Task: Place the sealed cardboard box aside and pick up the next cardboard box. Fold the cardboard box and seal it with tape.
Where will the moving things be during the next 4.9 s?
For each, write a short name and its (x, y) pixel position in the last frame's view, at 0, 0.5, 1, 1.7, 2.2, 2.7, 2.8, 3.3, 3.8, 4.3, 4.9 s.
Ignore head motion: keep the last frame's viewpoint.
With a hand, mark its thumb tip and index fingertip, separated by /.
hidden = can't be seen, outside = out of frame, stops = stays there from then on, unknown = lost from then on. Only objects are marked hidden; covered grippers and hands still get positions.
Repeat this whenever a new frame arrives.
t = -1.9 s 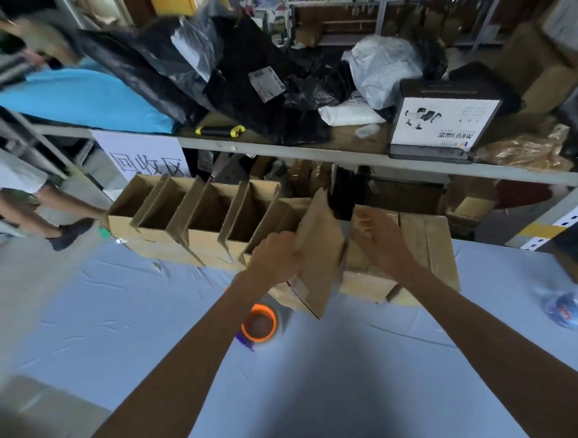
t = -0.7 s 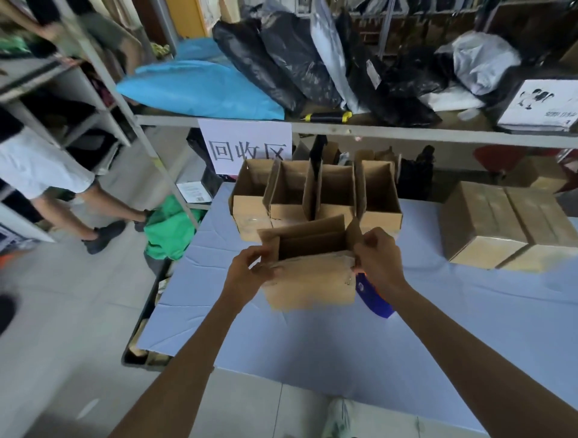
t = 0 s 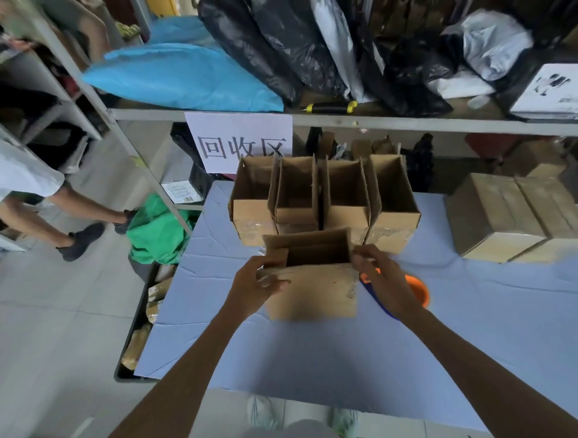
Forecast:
small brown cardboard box: (312, 280) (313, 282) (314, 283) (315, 285) (315, 285) (321, 285) (324, 284) (323, 284) (329, 283) (346, 291) (346, 292)
orange and blue tape dispenser: (402, 293) (402, 293) (402, 293) (402, 293) (402, 293) (402, 293) (390, 293) (391, 288) (408, 243) (366, 253) (366, 254)
left hand: (287, 282)/(279, 261) (279, 264)/(282, 260) (278, 270)/(268, 255) (284, 270)/(279, 262) (277, 262)/(269, 259) (288, 266)/(278, 259) (291, 265)/(282, 259) (291, 263)/(282, 260) (299, 264)/(291, 260) (312, 259)/(305, 254) (329, 251)/(334, 247)
right hand: (358, 257)/(352, 253) (344, 270)/(345, 266) (342, 280)/(355, 232) (350, 275)/(346, 269) (352, 279)/(349, 278) (385, 264)/(386, 264) (383, 284)/(401, 278) (389, 295)/(401, 285) (402, 252)/(415, 234) (376, 273)/(371, 231) (381, 274)/(370, 231)

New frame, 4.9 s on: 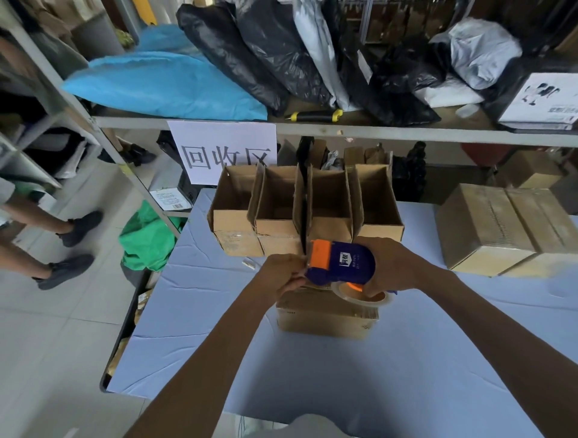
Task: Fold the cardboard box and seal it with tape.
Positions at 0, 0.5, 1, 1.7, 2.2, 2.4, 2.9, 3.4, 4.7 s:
small brown cardboard box: (327, 305) (327, 305) (327, 305) (327, 305) (327, 305) (325, 309) (302, 309) (299, 308) (304, 301)
orange and blue tape dispenser: (345, 268) (332, 273) (329, 277) (319, 287) (322, 286) (319, 287) (282, 285) (290, 283) (351, 284)
left hand: (306, 265)/(311, 262) (294, 267)/(299, 268) (254, 278)/(262, 282) (267, 290)/(269, 291) (280, 291)/(268, 283) (282, 278)/(278, 295) (257, 283)/(251, 295) (259, 281)/(250, 292) (299, 292)/(301, 284)
right hand: (357, 291)/(347, 246) (330, 289)/(329, 244) (338, 290)/(332, 244) (329, 297)/(325, 256) (326, 297)/(325, 256) (325, 299)/(323, 257) (289, 299)/(293, 263) (292, 297)/(295, 262) (349, 304)/(341, 261)

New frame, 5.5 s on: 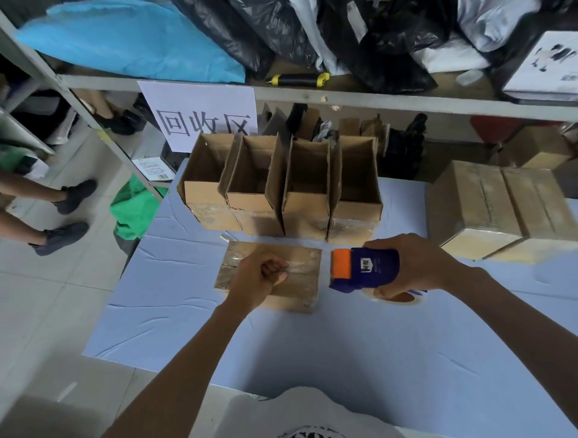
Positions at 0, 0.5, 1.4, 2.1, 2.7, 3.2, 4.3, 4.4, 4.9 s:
small brown cardboard box: (273, 278) (272, 277) (268, 276) (266, 277) (263, 277) (265, 289) (269, 301) (268, 301) (270, 310)
orange and blue tape dispenser: (370, 272) (343, 274) (360, 285) (368, 295) (368, 295) (368, 295) (359, 282) (360, 284) (350, 254)
left hand: (286, 276)/(287, 269) (287, 274)/(287, 266) (283, 270)/(286, 267) (231, 256)/(225, 259) (227, 258)/(223, 263) (261, 266)/(254, 234) (301, 303)/(280, 252) (301, 305)/(278, 254) (308, 265)/(324, 244)
right hand: (374, 294)/(364, 246) (342, 292)/(344, 256) (355, 299)/(355, 277) (306, 264)/(319, 282) (300, 268)/(317, 288) (306, 263)/(315, 263) (345, 302)/(372, 287) (350, 306)/(369, 288) (362, 284)/(359, 265)

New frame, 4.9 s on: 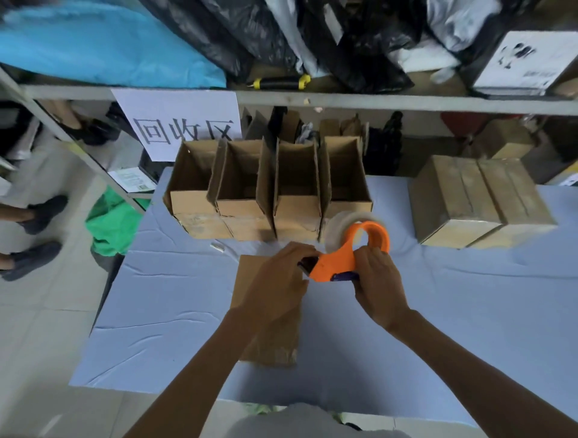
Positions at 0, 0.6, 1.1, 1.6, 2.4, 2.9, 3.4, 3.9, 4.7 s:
small brown cardboard box: (271, 316) (271, 316) (271, 316) (271, 316) (271, 316) (273, 309) (272, 309) (277, 310) (256, 308)
orange and blue tape dispenser: (348, 252) (334, 268) (328, 261) (327, 252) (361, 256) (356, 253) (364, 258) (328, 254) (331, 264)
left hand: (306, 267)/(320, 244) (298, 257)/(299, 248) (290, 251)/(292, 249) (284, 249)/(285, 250) (285, 256)/(289, 258) (285, 251)/(285, 248) (306, 274)/(272, 251) (283, 273)/(261, 236) (287, 287)/(250, 234)
right hand: (360, 280)/(356, 262) (344, 285)/(339, 247) (333, 288)/(331, 240) (333, 281)/(328, 235) (370, 285)/(361, 244) (367, 282)/(357, 241) (360, 281)/(354, 240) (324, 270)/(321, 230) (334, 281)/(331, 236)

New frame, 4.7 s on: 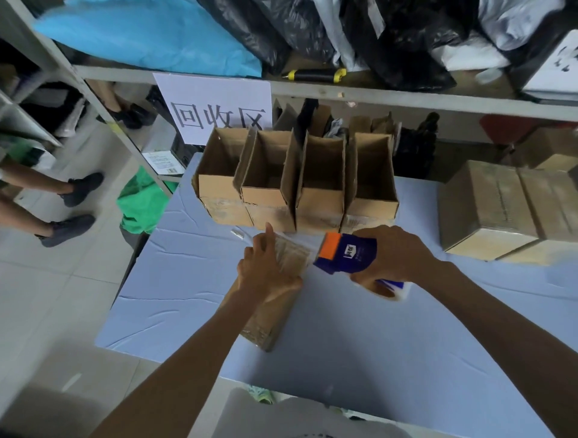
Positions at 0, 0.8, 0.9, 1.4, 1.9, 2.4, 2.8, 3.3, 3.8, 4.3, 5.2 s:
small brown cardboard box: (271, 296) (275, 296) (279, 295) (284, 296) (304, 274) (309, 281) (307, 279) (304, 284) (310, 285) (304, 286) (292, 283)
orange and blue tape dispenser: (352, 257) (373, 263) (380, 269) (397, 285) stops
left hand: (303, 280)/(271, 224) (312, 271)/(270, 226) (316, 271)/(271, 228) (291, 248)/(275, 242) (306, 240)/(286, 218) (288, 223)/(288, 232) (284, 217)/(281, 234) (290, 219)/(293, 219) (296, 243)/(296, 227) (295, 229)/(297, 223) (289, 229)/(278, 216)
right hand: (351, 278)/(352, 233) (358, 279)/(366, 245) (376, 286)/(376, 252) (339, 264)/(346, 261) (338, 233)/(335, 228) (340, 229)/(340, 237) (335, 230)/(341, 229) (314, 245)/(312, 236) (325, 240)/(328, 236) (325, 240)/(324, 235) (327, 271)/(311, 251)

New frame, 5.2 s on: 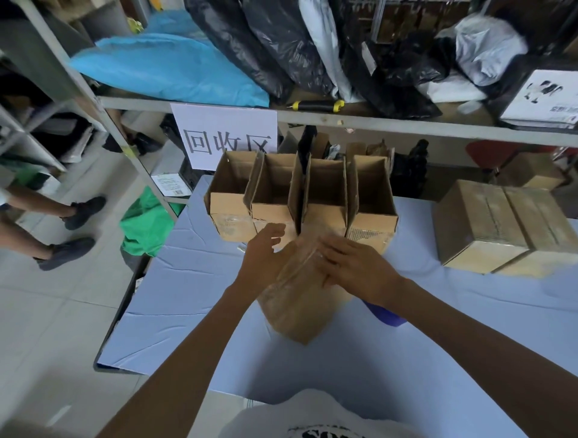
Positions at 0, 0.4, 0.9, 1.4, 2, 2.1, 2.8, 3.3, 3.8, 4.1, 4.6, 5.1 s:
small brown cardboard box: (303, 289) (299, 287) (301, 301) (287, 306) (271, 310) stops
orange and blue tape dispenser: (387, 313) (387, 313) (387, 313) (388, 271) (378, 241) (377, 236) (342, 245) (335, 216) (330, 198) (353, 215) (373, 232) (378, 233)
left hand: (298, 240)/(288, 228) (295, 264)/(256, 234) (310, 297)/(292, 259) (319, 308)/(287, 268) (324, 279)/(323, 235) (322, 278)/(334, 247) (294, 256)/(299, 251) (297, 246)/(298, 244) (290, 248)/(290, 246) (256, 244)/(261, 247) (280, 256)/(276, 254) (287, 255)/(281, 253)
right hand: (334, 280)/(318, 261) (313, 270)/(328, 273) (333, 306)/(336, 304) (370, 295)/(396, 289) (373, 291)/(375, 277) (369, 289)/(371, 274) (336, 300)/(342, 248) (338, 284)/(338, 239) (335, 280)/(333, 240) (358, 289)/(353, 247) (382, 292)/(376, 252) (386, 289)/(380, 250)

